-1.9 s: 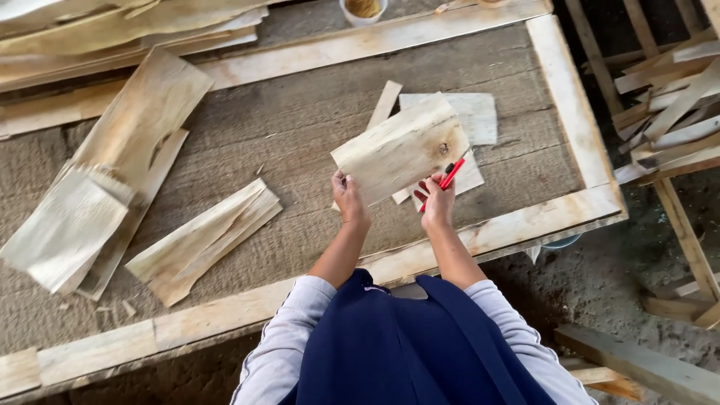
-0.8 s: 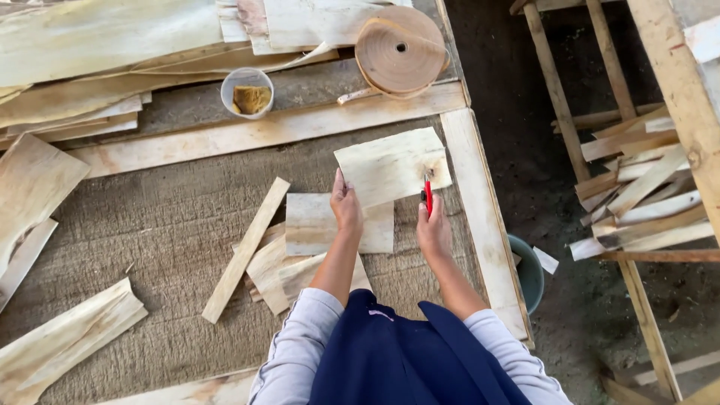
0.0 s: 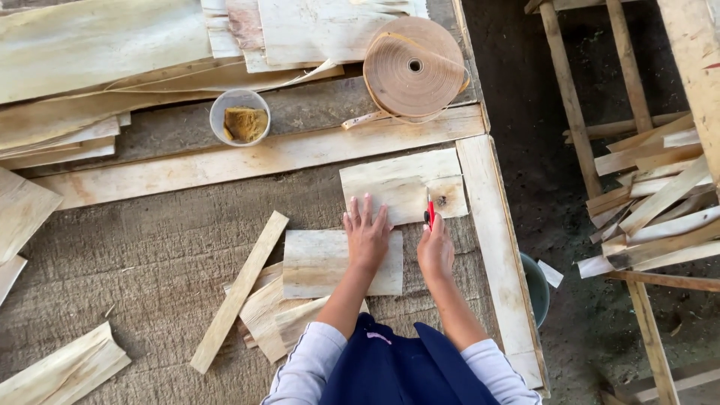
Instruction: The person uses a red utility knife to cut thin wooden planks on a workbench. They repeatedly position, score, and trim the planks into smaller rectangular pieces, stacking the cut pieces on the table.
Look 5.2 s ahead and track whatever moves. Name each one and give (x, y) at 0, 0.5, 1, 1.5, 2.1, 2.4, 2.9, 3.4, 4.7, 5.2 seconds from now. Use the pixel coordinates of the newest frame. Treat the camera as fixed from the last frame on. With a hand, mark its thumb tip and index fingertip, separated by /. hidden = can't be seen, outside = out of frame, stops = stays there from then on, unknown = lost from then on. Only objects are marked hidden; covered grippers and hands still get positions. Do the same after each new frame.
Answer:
red utility knife: (430, 213) (430, 208) (431, 206) (433, 206) (430, 209) (428, 222) (388, 262) (358, 298) (485, 270) (453, 264)
long greyish veneer sheet: (340, 263) (340, 263) (340, 263) (340, 263) (340, 263) (340, 263) (343, 265) (308, 295) (295, 303) (295, 303)
short pinkish-grey veneer piece: (306, 317) (306, 317) (306, 317) (306, 317) (306, 317) (306, 317) (306, 317) (306, 317) (414, 253) (429, 251)
left hand: (391, 227)/(386, 207) (390, 223)/(384, 204) (392, 221)/(385, 201) (393, 220)/(386, 201) (393, 225)/(385, 203) (390, 227)/(383, 200) (303, 277)/(288, 254) (268, 309)/(249, 287) (382, 267)/(378, 248) (396, 265)/(392, 244)
right hand: (425, 228)/(433, 217) (425, 225)/(432, 213) (427, 225)/(432, 213) (430, 224)/(435, 211) (427, 228)/(432, 214) (423, 234)/(428, 227) (387, 278)/(394, 270) (347, 325)/(356, 318) (464, 271)/(472, 276) (448, 276)/(456, 266)

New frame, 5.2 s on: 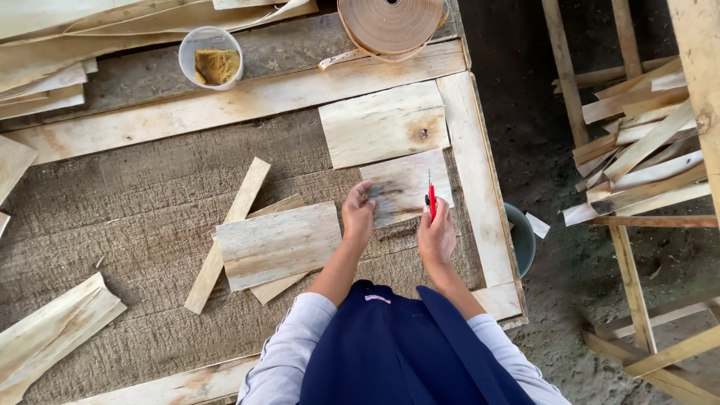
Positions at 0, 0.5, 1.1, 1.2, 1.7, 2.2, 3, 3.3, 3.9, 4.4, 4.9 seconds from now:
red utility knife: (431, 199) (434, 196) (435, 192) (434, 191) (436, 191) (437, 191) (357, 225) (341, 230) (405, 242) (481, 249) (451, 255)
long greyish veneer sheet: (279, 245) (279, 245) (279, 245) (279, 245) (279, 245) (279, 245) (280, 246) (282, 244) (341, 246) (419, 251) (416, 248)
left hand: (375, 204)/(371, 184) (380, 204)/(376, 183) (388, 213)/(383, 186) (388, 213)/(383, 186) (389, 212)/(384, 186) (388, 211)/(383, 188) (307, 232)/(301, 216) (260, 266)/(228, 255) (293, 259)/(278, 242) (371, 266)/(362, 249) (369, 267)/(359, 250)
right hand: (426, 211)/(433, 201) (429, 209)/(436, 200) (430, 205)/(436, 196) (430, 204)/(437, 195) (431, 204)/(437, 194) (432, 202)/(438, 194) (347, 242)/(358, 235) (329, 248)/(341, 244) (394, 258)/(400, 256) (471, 267)/(477, 261) (448, 267)/(456, 265)

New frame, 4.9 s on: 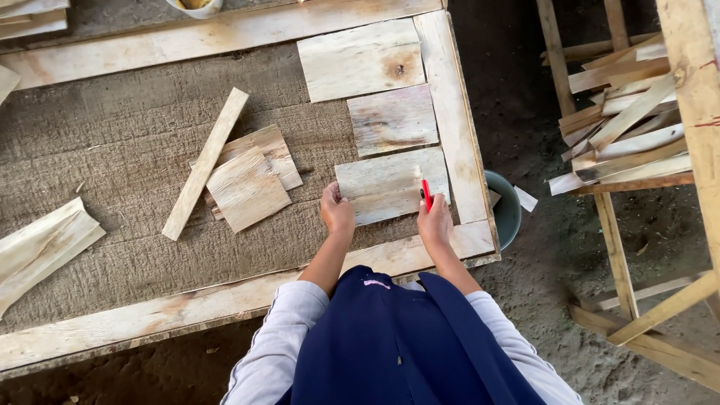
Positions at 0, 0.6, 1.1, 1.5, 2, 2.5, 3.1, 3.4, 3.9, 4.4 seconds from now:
red utility knife: (425, 192) (424, 189) (424, 188) (425, 188) (424, 187) (411, 179) (299, 169) (290, 166) (296, 158) (331, 162)
brown-stained veneer sheet: (266, 150) (266, 150) (266, 150) (266, 150) (266, 150) (266, 150) (265, 148) (260, 156) (256, 135) (273, 151)
small square veneer piece: (249, 190) (249, 190) (249, 190) (249, 190) (249, 190) (249, 190) (247, 191) (241, 190) (219, 169) (189, 164)
left hand: (345, 201)/(336, 185) (344, 197)/(337, 184) (350, 200)/(339, 186) (354, 200)/(335, 180) (374, 210)/(373, 187) (366, 207)/(367, 186) (238, 211)/(211, 195) (217, 193)/(195, 184) (168, 176)/(158, 172) (159, 174)/(185, 175)
right hand: (422, 203)/(430, 203) (420, 201)/(429, 198) (421, 200)/(430, 194) (422, 199)/(429, 192) (423, 198)/(428, 186) (407, 193)/(413, 188) (293, 185)/(304, 179) (277, 184)/(283, 176) (272, 163)/(283, 154) (311, 169)/(325, 158)

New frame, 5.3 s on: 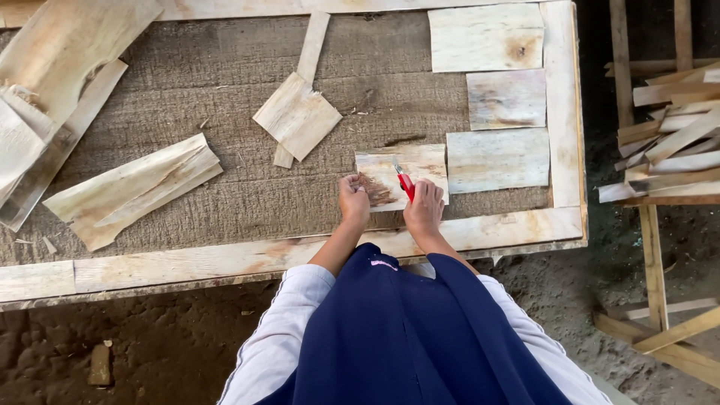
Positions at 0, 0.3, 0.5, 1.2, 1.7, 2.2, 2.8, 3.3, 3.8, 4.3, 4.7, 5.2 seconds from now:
red utility knife: (405, 182) (405, 189) (403, 191) (435, 186) (467, 183) (445, 184) (398, 199) stops
brown-stained veneer sheet: (401, 177) (402, 181) (401, 185) (397, 176) (391, 181) (392, 182) (398, 188) stops
left hand: (359, 188)/(356, 179) (357, 195)/(356, 184) (357, 197)/(355, 187) (357, 191)/(357, 181) (347, 182)/(351, 178) (353, 192)/(343, 171) (362, 198)/(352, 182) (357, 202)/(353, 185) (355, 205)/(355, 186) (356, 205)/(357, 189) stops
right hand: (410, 201)/(416, 190) (412, 206)/(415, 196) (410, 209)/(414, 199) (428, 194)/(436, 188) (445, 184)/(455, 185) (441, 196)/(447, 190) (409, 215)/(410, 206) stops

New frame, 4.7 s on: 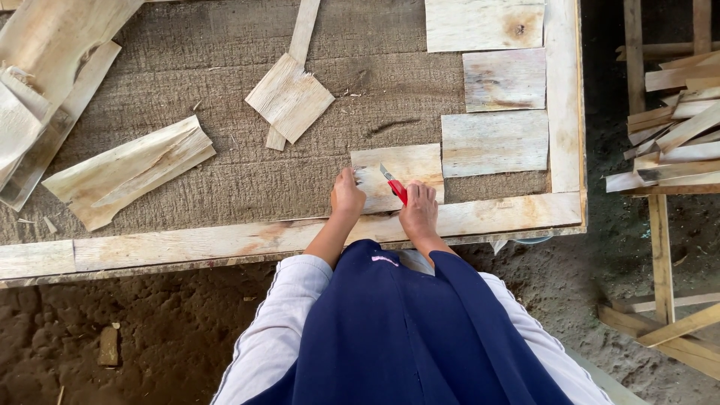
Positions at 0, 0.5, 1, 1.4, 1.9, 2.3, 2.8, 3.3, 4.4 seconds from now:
red utility knife: (395, 186) (397, 186) (406, 182) (406, 181) (405, 177) (402, 177) (401, 180) (406, 171) (410, 170)
left hand: (352, 191)/(353, 175) (356, 193)/(353, 178) (390, 204)/(387, 172) (388, 205)/(386, 173) (388, 205)/(387, 170) (389, 196)/(387, 172) (384, 182)/(387, 171) (393, 185)/(387, 170) (357, 168)/(351, 163)
right hand: (406, 205)/(408, 194) (406, 204)/(408, 194) (414, 198)/(416, 189) (416, 199)/(415, 188) (417, 195)/(416, 185) (418, 193)/(418, 183) (421, 193)/(419, 182) (420, 189)/(422, 177) (421, 189)/(423, 178)

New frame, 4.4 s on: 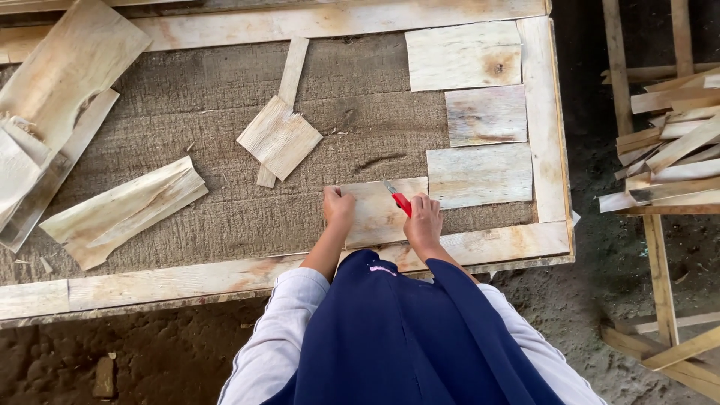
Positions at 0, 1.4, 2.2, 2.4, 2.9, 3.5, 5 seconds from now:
red utility knife: (399, 199) (464, 131) (454, 140) (455, 142) (462, 135) (452, 134) (428, 139)
brown-stained veneer sheet: (380, 211) (395, 123) stops
left hand: (347, 198)/(341, 193) (355, 135)/(347, 117) (360, 127)/(353, 112) (362, 126)/(356, 110) (362, 129)/(358, 113) (362, 131)/(359, 114) (365, 133)/(359, 120)
right hand: (410, 217)/(412, 207) (446, 144)/(449, 140) (444, 153)/(445, 152) (447, 152)/(450, 151) (447, 147)/(454, 142) (439, 145)/(450, 136) (420, 150)/(427, 134)

